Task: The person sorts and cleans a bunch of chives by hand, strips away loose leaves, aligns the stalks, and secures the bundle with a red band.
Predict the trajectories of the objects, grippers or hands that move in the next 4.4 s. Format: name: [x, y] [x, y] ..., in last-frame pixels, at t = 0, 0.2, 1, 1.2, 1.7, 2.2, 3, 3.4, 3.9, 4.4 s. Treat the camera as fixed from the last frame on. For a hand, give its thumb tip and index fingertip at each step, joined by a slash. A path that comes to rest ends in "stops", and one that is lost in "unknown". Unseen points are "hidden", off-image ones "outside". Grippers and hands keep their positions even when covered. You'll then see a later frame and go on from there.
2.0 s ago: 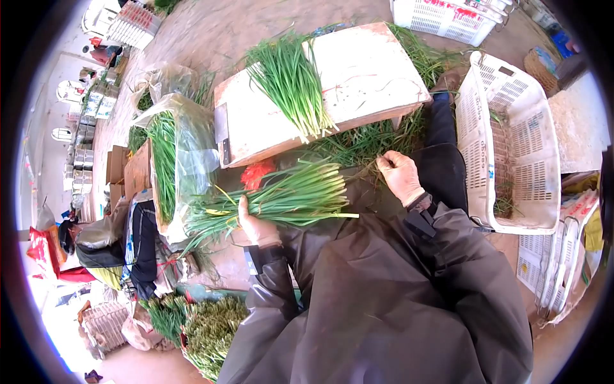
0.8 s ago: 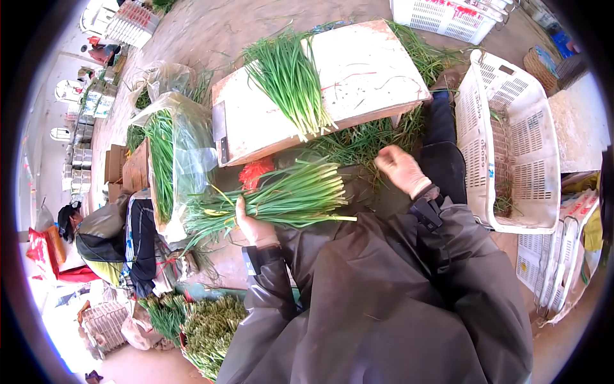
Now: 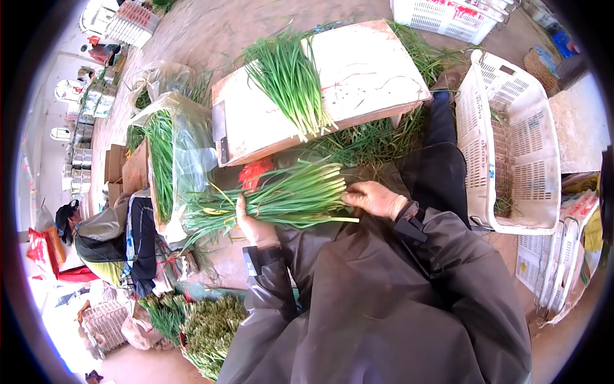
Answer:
right hand: [346, 197]/[350, 198] [355, 171]/[358, 175] [346, 164]/[344, 158] [335, 181]/[325, 174] [324, 182]/[325, 178] [343, 157]/[340, 151] [283, 200]/[283, 194] [311, 164]/[310, 167] [253, 266]/[239, 251] [257, 281]/[259, 275]

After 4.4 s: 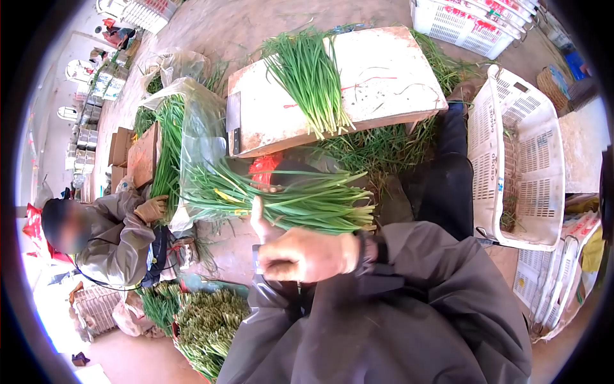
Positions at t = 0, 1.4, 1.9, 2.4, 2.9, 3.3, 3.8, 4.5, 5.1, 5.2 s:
left hand: [255, 200]/[262, 188] [250, 200]/[253, 193] [252, 194]/[256, 187] [253, 191]/[262, 186] [254, 188]/[264, 185] [258, 181]/[266, 180] [261, 179]/[267, 178] [263, 180]/[269, 177] [245, 184]/[262, 165] [244, 191]/[261, 166]
right hand: [270, 276]/[272, 269] [404, 171]/[405, 160] [347, 204]/[345, 196] [342, 190]/[344, 186] [345, 182]/[340, 177] [347, 189]/[343, 184] [342, 200]/[337, 197] [319, 184]/[312, 179] [289, 181]/[289, 182] [294, 170]/[293, 171]

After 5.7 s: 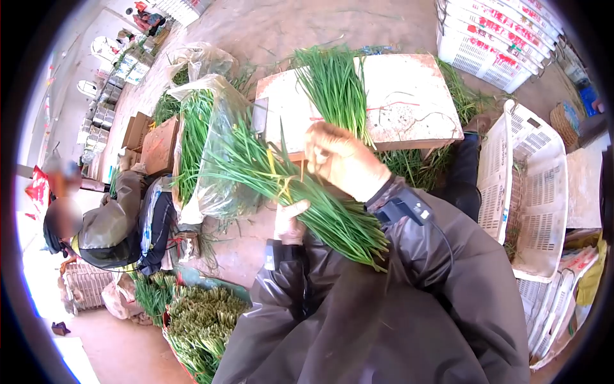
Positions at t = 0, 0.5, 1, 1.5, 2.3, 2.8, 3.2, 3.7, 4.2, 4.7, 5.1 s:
bunch of green chives: [307, 200] [296, 199] [293, 183] [318, 161] [442, 159] [386, 179] [376, 182] [374, 181] [372, 189] [376, 190] [382, 195]
withered chive leaf: [301, 173] [443, 110] hidden hidden hidden hidden hidden hidden hidden hidden hidden
left hand: [307, 204]/[299, 182] [293, 202]/[292, 185] [267, 182]/[273, 174] [322, 162]/[324, 150] [398, 230]/[408, 196] [387, 202]/[393, 182] [391, 205]/[395, 175] [390, 196]/[392, 177] [378, 197]/[385, 180] [383, 193]/[383, 175] [388, 201]/[396, 186]
right hand: [317, 134]/[310, 135] [513, 85]/[512, 83] [394, 220]/[395, 199] [359, 186]/[339, 178] [455, 148]/[462, 120] [379, 210]/[383, 184] [379, 232]/[391, 176] [378, 193]/[388, 177] [432, 154]/[433, 156] [380, 175]/[382, 161] [409, 133]/[412, 127]

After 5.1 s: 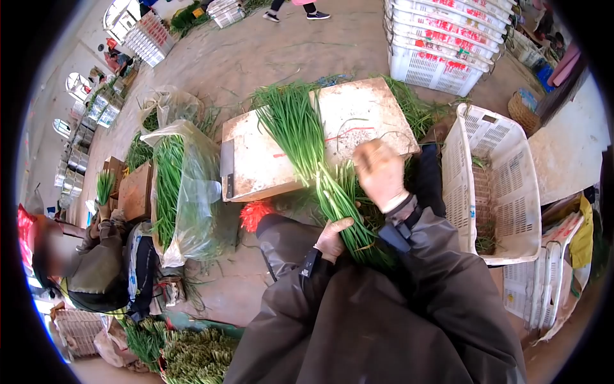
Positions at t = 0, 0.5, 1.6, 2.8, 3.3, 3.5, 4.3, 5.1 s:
left hand: [351, 221]/[358, 206] [354, 219]/[361, 206] [340, 211]/[351, 202] [343, 218]/[354, 201] [344, 219]/[353, 205] [342, 218]/[352, 205] [332, 213]/[340, 197] [325, 212]/[345, 196]
right hand: [360, 157]/[361, 151] [329, 168]/[337, 162] [366, 182]/[362, 187] [359, 184]/[354, 182] [354, 181]/[353, 179] [354, 185]/[357, 185] [375, 169]/[395, 155] [348, 172]/[351, 175]

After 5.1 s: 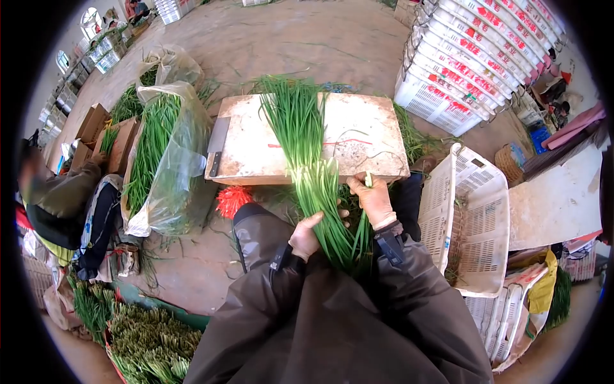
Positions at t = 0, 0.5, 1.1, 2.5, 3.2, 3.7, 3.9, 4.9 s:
bunch of green chives: [330, 219] [330, 220] [311, 220] [344, 224] [345, 222] [347, 224] [349, 227] [366, 218]
left hand: [319, 213]/[339, 202] [322, 214]/[341, 205] [294, 206]/[312, 191] [333, 218]/[343, 209] [331, 213]/[337, 207] [330, 214]/[341, 210] [333, 220]/[346, 218] [314, 203]/[316, 205]
right hand: [349, 180]/[351, 183] [351, 184]/[354, 185] [417, 196]/[418, 199] [346, 184]/[349, 171] [359, 179]/[356, 175] [349, 189]/[346, 179] [341, 202]/[339, 182] [379, 187]/[379, 177]

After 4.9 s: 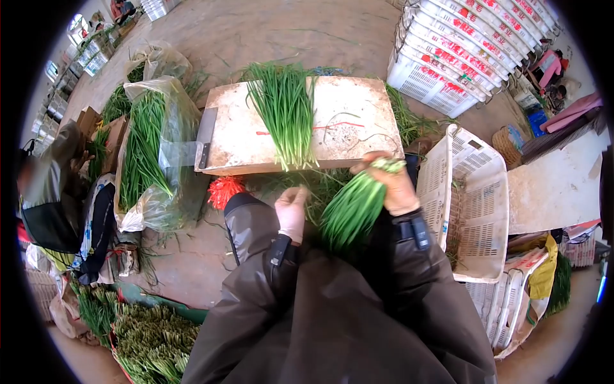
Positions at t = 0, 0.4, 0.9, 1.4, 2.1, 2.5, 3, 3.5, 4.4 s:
bunch of green chives: [357, 204] [403, 182] [398, 188] [410, 186] [394, 114] [346, 139] [344, 147] [348, 142] [346, 136]
left hand: [304, 189]/[307, 192] [301, 191]/[301, 195] [305, 196]/[302, 191] [337, 204]/[353, 215] [376, 144]/[404, 162] [338, 178]/[353, 182] [341, 183]/[352, 184] [346, 184]/[357, 180] [343, 191]/[355, 188]
right hand: [369, 170]/[369, 160] [442, 144]/[444, 135] [459, 147]/[460, 140] [442, 155]/[450, 145] [360, 204]/[359, 181] [356, 197]/[356, 186] [360, 187]/[359, 186] [366, 172]/[362, 171] [354, 166]/[356, 163]

